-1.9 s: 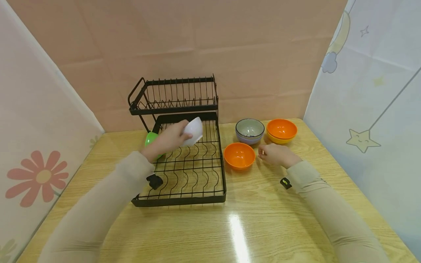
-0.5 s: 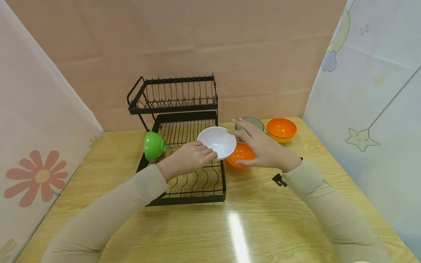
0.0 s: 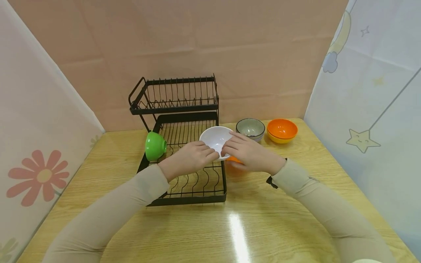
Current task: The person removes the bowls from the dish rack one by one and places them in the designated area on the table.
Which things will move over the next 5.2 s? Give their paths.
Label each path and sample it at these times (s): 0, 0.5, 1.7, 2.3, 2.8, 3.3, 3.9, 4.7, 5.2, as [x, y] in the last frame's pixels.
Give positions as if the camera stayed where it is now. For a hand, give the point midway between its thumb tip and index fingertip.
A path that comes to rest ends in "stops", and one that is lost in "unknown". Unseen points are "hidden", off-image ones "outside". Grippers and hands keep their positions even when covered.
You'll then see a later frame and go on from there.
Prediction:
white bowl: [218, 142] [218, 142] [223, 144] [228, 140] [240, 140] [242, 148] [241, 152] stops
left hand: [217, 159] [217, 159] [194, 163] stops
right hand: [229, 160] [229, 160] [231, 161] [236, 156] [247, 154] [248, 159] [246, 162] [249, 164] [250, 166]

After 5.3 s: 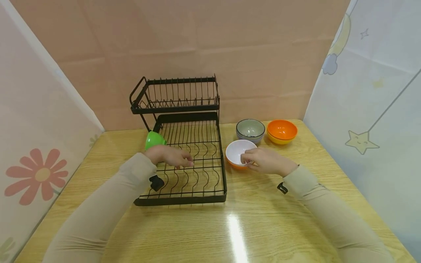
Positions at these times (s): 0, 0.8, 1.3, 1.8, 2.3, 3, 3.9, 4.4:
green bowl: [155, 142] [155, 142] [155, 142] [155, 142] [155, 142] [157, 146] [171, 142] [203, 136]
left hand: [195, 167] [195, 166] [195, 166] [188, 151] [149, 130] [154, 138] [171, 135] [206, 149]
right hand: [249, 167] [256, 145] [270, 156] stops

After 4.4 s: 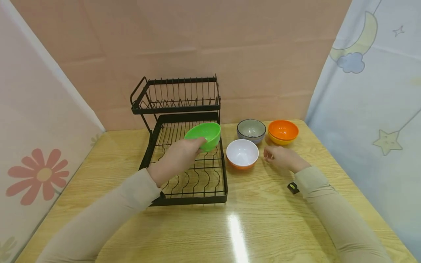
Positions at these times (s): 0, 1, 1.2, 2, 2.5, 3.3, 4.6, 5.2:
green bowl: [203, 137] [217, 145] [220, 145] [220, 143] [221, 142] [225, 143] [258, 123] [270, 149]
left hand: [207, 149] [218, 161] [220, 160] [221, 158] [221, 157] [196, 157] [194, 167] [195, 167]
right hand: [271, 160] [266, 131] [250, 130] [229, 160] [232, 159] [237, 159] [266, 137] [276, 153]

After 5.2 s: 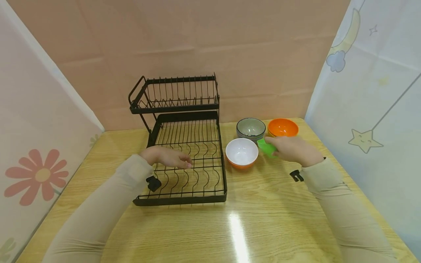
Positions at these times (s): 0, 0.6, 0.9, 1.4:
green bowl: [269, 148] [270, 155] [271, 156] [272, 153]
right hand: [275, 152] [274, 158] [274, 159] [274, 163]

